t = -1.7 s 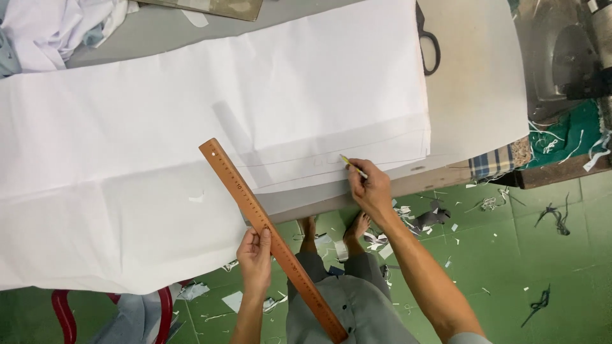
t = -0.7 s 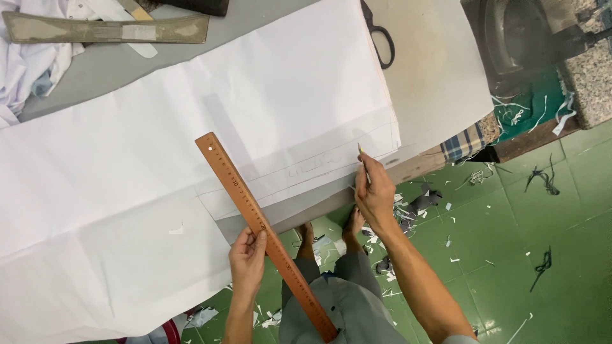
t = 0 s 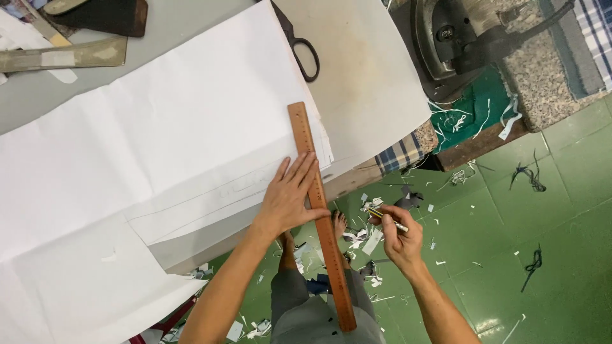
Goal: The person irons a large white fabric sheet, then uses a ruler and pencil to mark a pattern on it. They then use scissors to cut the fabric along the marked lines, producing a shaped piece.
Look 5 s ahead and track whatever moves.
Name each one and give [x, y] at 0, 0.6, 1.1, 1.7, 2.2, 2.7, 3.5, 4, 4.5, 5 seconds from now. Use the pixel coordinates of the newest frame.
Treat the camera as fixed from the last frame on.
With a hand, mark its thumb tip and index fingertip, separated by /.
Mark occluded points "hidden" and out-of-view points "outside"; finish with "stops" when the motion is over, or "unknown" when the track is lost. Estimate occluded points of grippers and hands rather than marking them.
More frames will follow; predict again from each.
wooden ruler: [321, 216] [323, 218] [324, 218] [325, 218] [328, 218] [215, 251] [219, 291] stops
yellow pencil: [387, 220] [360, 166] [342, 166] [340, 165] [360, 213] [239, 289] [181, 240] [176, 232] [145, 206] [163, 213]
left hand: [333, 213]/[317, 159] [335, 202]/[320, 146] [334, 202]/[319, 145] [334, 201]/[319, 146] [336, 203]/[318, 147] [193, 258]/[136, 220] [175, 272]/[137, 235] stops
right hand: [384, 214]/[378, 211] [355, 159]/[352, 159] [338, 159]/[338, 164] [335, 158]/[335, 162] [351, 215]/[348, 210] [236, 292]/[232, 283] [163, 244]/[164, 244] [155, 236]/[163, 237] [121, 220]/[122, 220] [138, 222]/[139, 220]

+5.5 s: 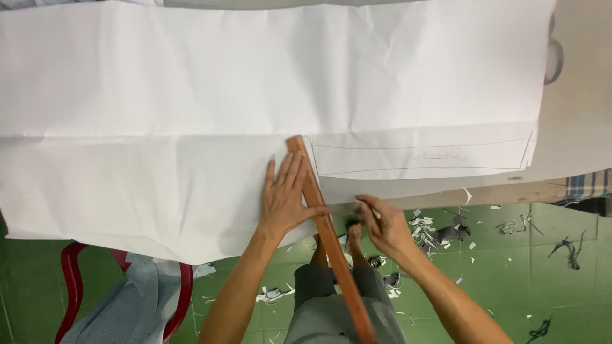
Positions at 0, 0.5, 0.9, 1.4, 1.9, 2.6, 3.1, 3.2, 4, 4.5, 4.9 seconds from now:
wooden ruler: [331, 244] [366, 192] outside outside outside outside outside outside hidden hidden hidden
yellow pencil: [366, 209] [454, 197] [500, 55] outside outside outside outside outside hidden hidden hidden
large black tailor's scissors: [550, 30] [550, 30] [550, 30] [536, 27] outside [473, 219] outside outside [497, 246] [493, 233] [492, 231]
left hand: [332, 210]/[303, 158] [343, 187]/[362, 174] outside [438, 74]/[446, 37] [521, 154]/[516, 104] [516, 221]/[505, 209] [536, 272]/[554, 245] [542, 255]/[562, 235] [524, 147]/[539, 126] [523, 143]/[538, 120] [525, 141]/[540, 119]
right hand: [358, 212]/[356, 211] [445, 217]/[451, 193] [503, 59]/[525, 33] outside outside [481, 270]/[487, 234] outside/[581, 239] outside/[594, 232] [527, 261]/[502, 256] [520, 238]/[496, 237] [520, 238]/[495, 237]

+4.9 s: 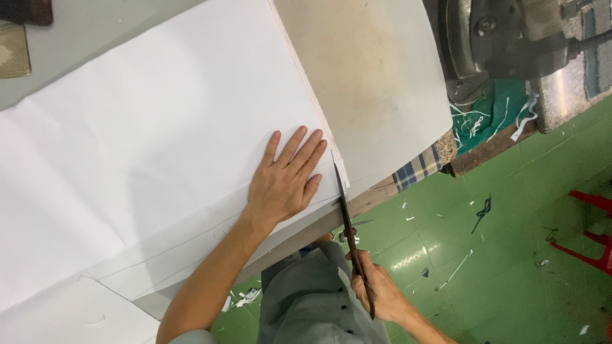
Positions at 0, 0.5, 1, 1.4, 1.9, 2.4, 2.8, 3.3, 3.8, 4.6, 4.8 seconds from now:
large black tailor's scissors: [351, 241] [350, 240] [351, 236] [351, 231] [375, 265] [256, 330] outside [164, 341] [158, 334] [151, 337] [153, 337]
left hand: [321, 172]/[326, 140] [321, 173]/[325, 141] [321, 172]/[325, 140] [321, 173]/[325, 140] [309, 182]/[304, 155] [127, 326]/[100, 310] [91, 296]/[82, 274] [86, 295]/[71, 275] [83, 296]/[67, 275] stops
right hand: [352, 274]/[345, 262] [351, 274]/[344, 265] [353, 275]/[348, 269] [353, 264]/[345, 258] [382, 294]/[361, 282] outside/[277, 337] outside outside outside/[182, 343] outside outside

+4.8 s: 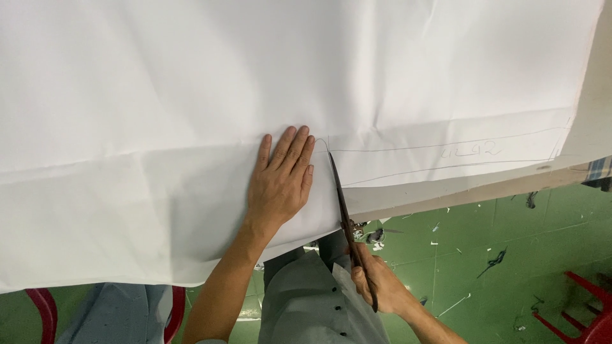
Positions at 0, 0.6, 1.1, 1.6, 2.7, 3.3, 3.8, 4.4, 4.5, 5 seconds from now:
large black tailor's scissors: [349, 232] [350, 232] [350, 231] [425, 253] outside outside [607, 124] [591, 126] [589, 125] [585, 125]
left hand: [312, 164]/[314, 136] [313, 165]/[315, 137] [313, 165]/[315, 137] [303, 167]/[304, 137] [548, 180]/[550, 155] [561, 190]/[544, 185] [515, 154]/[483, 151] stops
right hand: [353, 269]/[343, 258] [353, 269]/[346, 263] [353, 267]/[346, 262] [440, 300]/[414, 285] outside outside outside outside/[611, 135] outside/[610, 134] outside

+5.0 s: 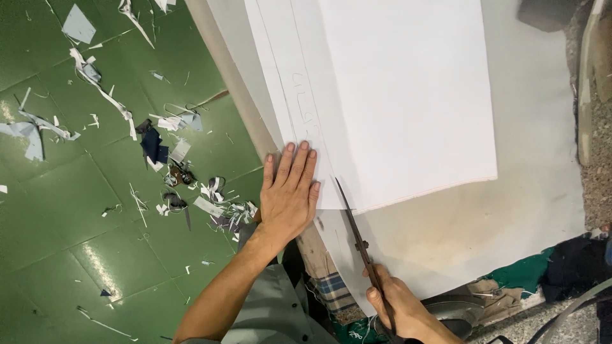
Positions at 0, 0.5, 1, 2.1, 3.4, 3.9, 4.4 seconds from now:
large black tailor's scissors: [362, 248] [363, 249] [357, 230] [351, 226] [337, 170] [335, 161] [332, 158]
left hand: [318, 183]/[314, 150] [319, 183]/[315, 150] [320, 184]/[314, 152] [309, 140]/[306, 106] [305, 142]/[298, 109] [296, 117]/[287, 81] [291, 42]/outside
right hand: [370, 286]/[363, 278] [366, 287]/[363, 284] [363, 268]/[354, 261] [352, 261]/[348, 263] [334, 203]/[331, 208] [333, 195]/[332, 207] [332, 190]/[332, 203]

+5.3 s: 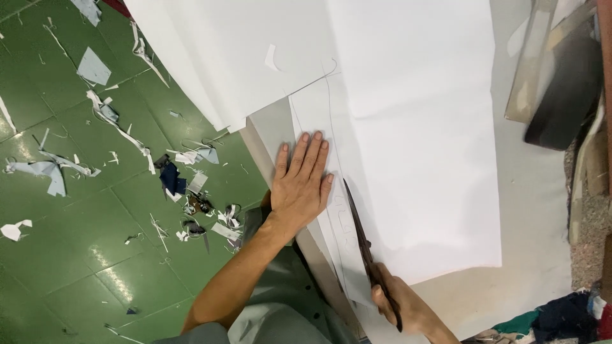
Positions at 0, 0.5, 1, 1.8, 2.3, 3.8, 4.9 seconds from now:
large black tailor's scissors: [366, 251] [355, 218] [355, 219] [350, 200] [347, 190] [339, 177] [421, 229]
shaped strip of white fabric: hidden hidden hidden hidden hidden [312, 185] [338, 206]
left hand: [331, 175]/[325, 140] [330, 176]/[323, 141] [330, 175]/[323, 141] [321, 127]/[323, 91] [321, 127]/[323, 91] [318, 128]/[320, 91] [333, 236]/[364, 217]
right hand: [367, 284]/[364, 288] [353, 254]/[349, 253] [351, 252]/[347, 255] [349, 237]/[347, 242] [345, 224]/[344, 236] [330, 207]/[330, 219] [401, 254]/[435, 239]

